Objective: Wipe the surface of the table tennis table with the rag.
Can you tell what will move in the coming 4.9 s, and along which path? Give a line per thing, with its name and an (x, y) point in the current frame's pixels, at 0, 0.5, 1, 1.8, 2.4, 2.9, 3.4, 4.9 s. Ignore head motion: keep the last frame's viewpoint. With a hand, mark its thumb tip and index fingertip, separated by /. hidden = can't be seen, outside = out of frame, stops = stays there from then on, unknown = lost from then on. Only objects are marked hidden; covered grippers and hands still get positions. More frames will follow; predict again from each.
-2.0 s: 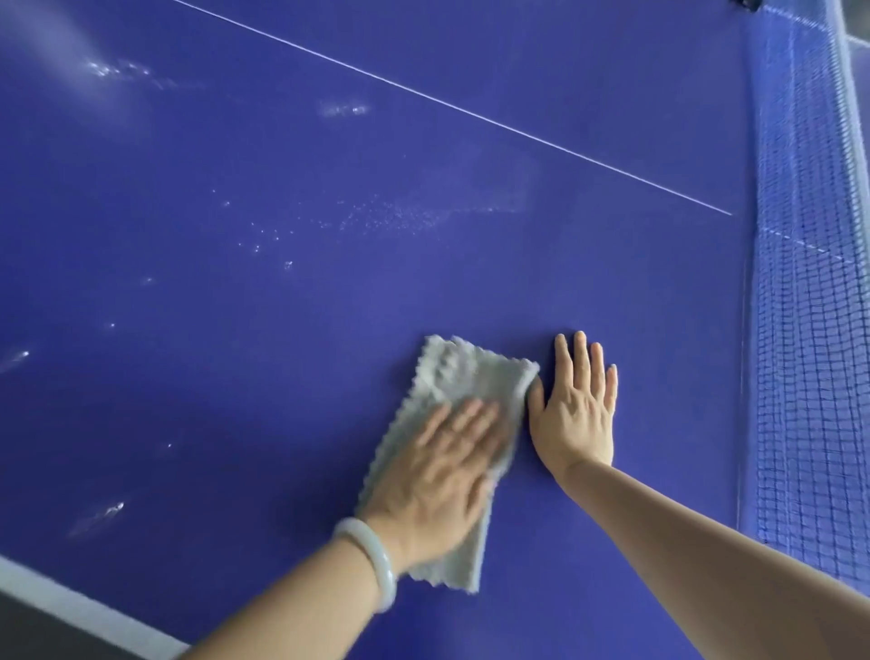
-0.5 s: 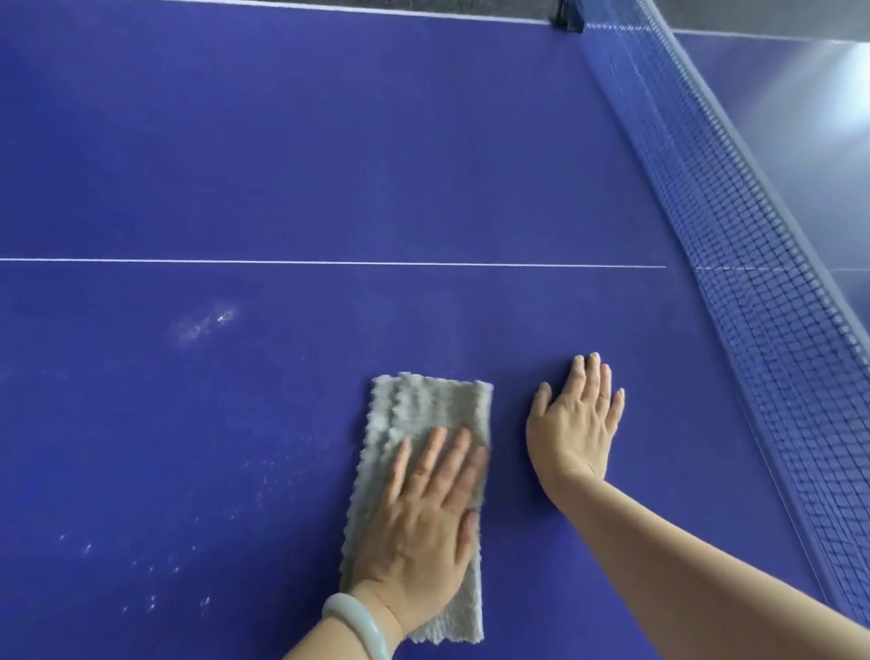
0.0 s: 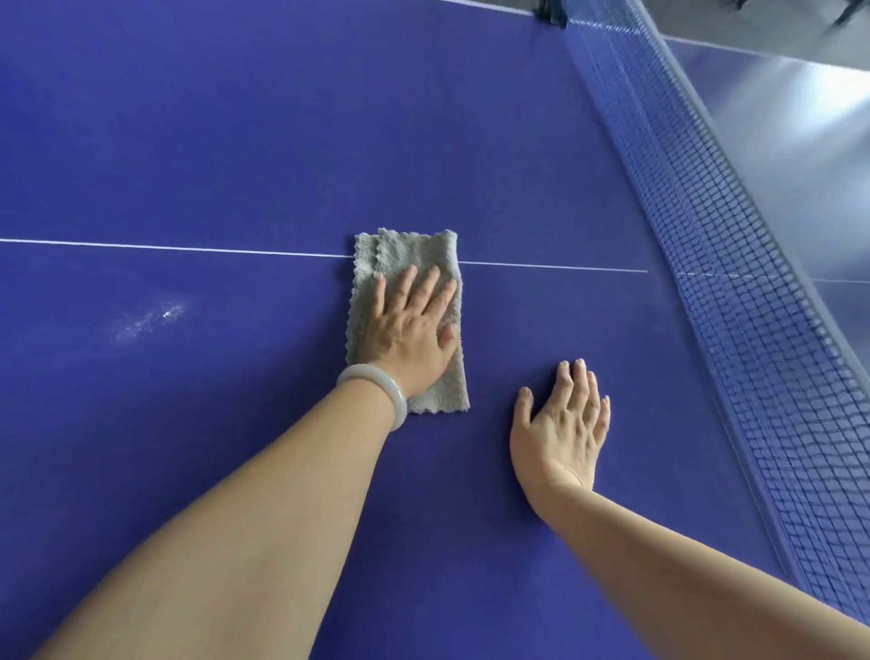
gray rag: (406, 321) (465, 495) (410, 530) (310, 529) outside outside outside outside
left hand: (449, 322)/(448, 277) (519, 492)/(502, 428) (465, 527)/(457, 457) (351, 517)/(358, 451) outside outside outside outside
right hand: (532, 390)/(573, 362) (530, 390)/(572, 364) (530, 392)/(571, 366) (456, 551)/(485, 489) (453, 551)/(483, 487) (436, 552)/(483, 489) outside/(391, 596) outside

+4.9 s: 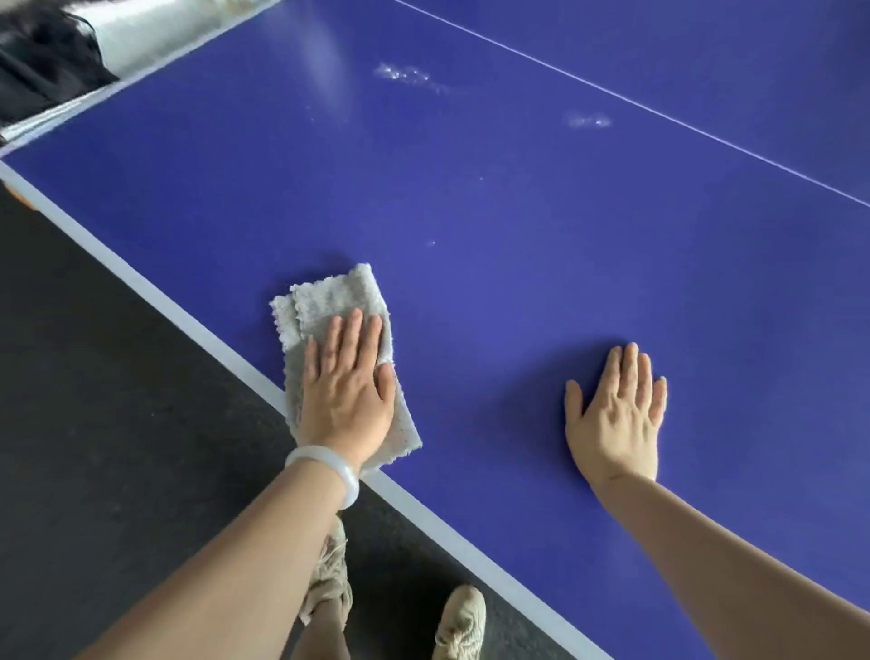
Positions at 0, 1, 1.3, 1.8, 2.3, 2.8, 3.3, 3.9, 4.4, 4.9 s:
gray rag: (344, 370) (299, 337) (327, 317) (398, 362) (375, 233) (487, 299) (457, 323) (430, 184) (427, 193) (561, 167)
left hand: (378, 362)/(366, 318) (337, 345)/(345, 298) (351, 325)/(377, 288) (430, 397)/(470, 350) (401, 241)/(418, 212) (507, 316)/(538, 297) (490, 350)/(513, 313) (454, 199)/(470, 174) (452, 204)/(469, 179) (585, 176)/(617, 154)
right hand: (579, 386)/(626, 353) (439, 347)/(477, 326) (443, 344)/(474, 325) (444, 328)/(487, 311) (577, 353)/(625, 342) (598, 324)/(659, 332) (594, 324)/(659, 334) (595, 326)/(657, 334) (636, 196)/(671, 206) (630, 197)/(672, 208)

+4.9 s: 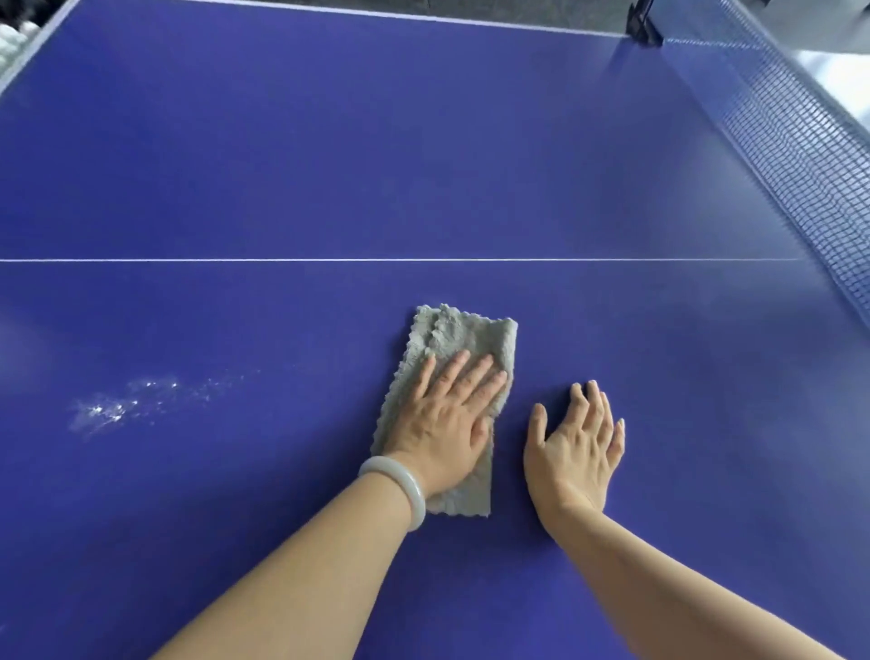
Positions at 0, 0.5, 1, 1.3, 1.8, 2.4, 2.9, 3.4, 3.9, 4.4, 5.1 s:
gray rag: (446, 410) (460, 413) (354, 381) (382, 504) (382, 419) (288, 480) (103, 620) outside outside outside outside
left hand: (483, 412)/(498, 363) (500, 417)/(513, 370) (392, 377)/(387, 332) (428, 503)/(417, 445) (414, 422)/(433, 374) (333, 462)/(310, 408) (148, 576)/(107, 527) outside/(389, 605) outside outside outside
right hand: (545, 407)/(583, 385) (548, 408)/(583, 384) (536, 408)/(581, 384) (537, 415)/(569, 383) (454, 402)/(464, 367) (443, 406)/(465, 370) (440, 405)/(467, 370) (443, 590)/(442, 525) (427, 612)/(444, 538) (405, 640)/(438, 543) outside

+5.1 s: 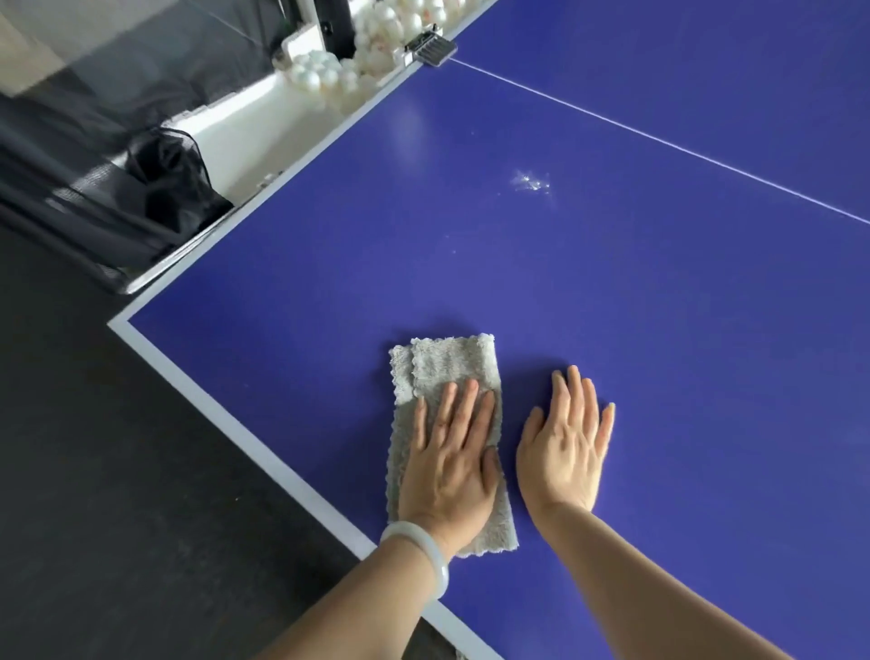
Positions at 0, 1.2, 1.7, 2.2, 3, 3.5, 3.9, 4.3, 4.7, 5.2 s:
gray rag: (449, 445) (310, 382) (314, 388) (181, 320) (183, 344) (181, 318) (264, 347) (176, 335) (175, 329) (279, 348)
left hand: (486, 447)/(478, 394) (344, 379)/(343, 336) (347, 381)/(347, 337) (201, 305)/(197, 273) (212, 320)/(188, 299) (201, 297)/(184, 268) (293, 335)/(285, 296) (195, 315)/(164, 297) (202, 310)/(174, 280) (291, 317)/(295, 287)
right hand: (545, 413)/(565, 375) (522, 408)/(550, 372) (442, 362)/(443, 317) (388, 337)/(408, 304) (383, 334)/(406, 301) (385, 337)/(406, 303) (388, 340)/(407, 304) (374, 334)/(407, 307) (388, 343)/(407, 307) (389, 344)/(401, 304)

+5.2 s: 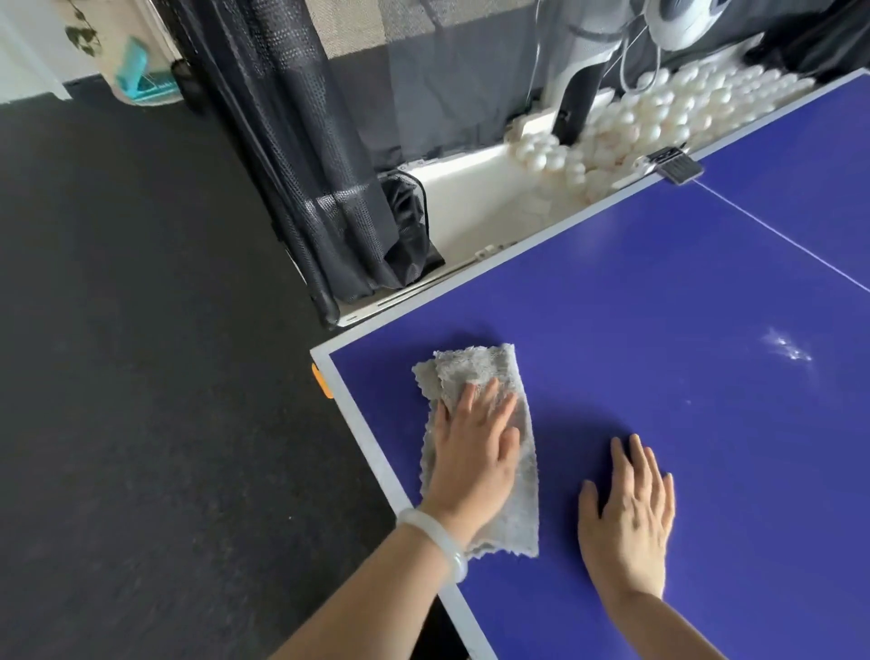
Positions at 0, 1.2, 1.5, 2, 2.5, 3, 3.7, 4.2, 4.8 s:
gray rag: (480, 450) (544, 318) (482, 427) (522, 452) (559, 462) (601, 426) (648, 369) (608, 316) (608, 322)
left hand: (508, 425)/(512, 388) (420, 357)/(406, 323) (407, 361)/(408, 322) (421, 357)/(410, 329) (445, 377)/(442, 356) (525, 314)/(526, 286) (522, 316)/(524, 287) (526, 311)/(525, 292) (558, 254)/(557, 231)
right hand: (594, 488)/(618, 445) (529, 289)/(539, 262) (448, 404)/(444, 366) (502, 424)/(501, 381) (539, 432)/(537, 389) (575, 397)/(568, 361) (646, 347)/(658, 308) (600, 296)/(610, 263) (588, 300)/(589, 272)

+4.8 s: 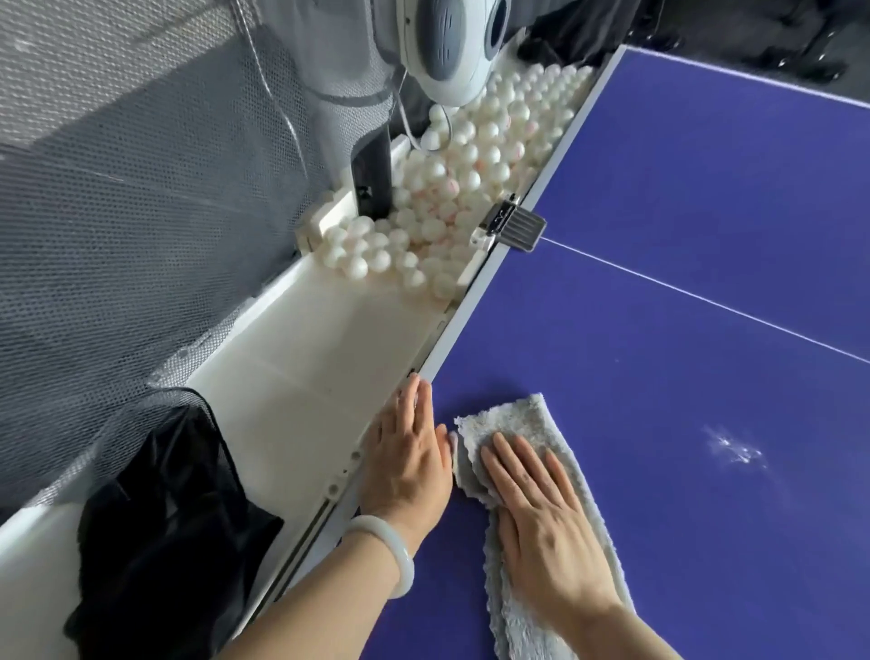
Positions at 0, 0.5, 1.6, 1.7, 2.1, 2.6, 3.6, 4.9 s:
gray rag: (544, 536) (496, 358) (575, 341) (568, 374) (581, 451) (673, 557) outside outside
left hand: (436, 430)/(420, 387) (437, 426)/(415, 394) (437, 427)/(415, 381) (436, 427)/(413, 382) (433, 431)/(415, 387) (451, 432)/(443, 399) (684, 512)/(677, 459) (685, 515)/(677, 462)
right hand: (503, 504)/(487, 449) (456, 332)/(462, 294) (565, 318)/(578, 281) (554, 348)/(555, 305) (572, 423)/(585, 372) (673, 520)/(703, 470) outside outside

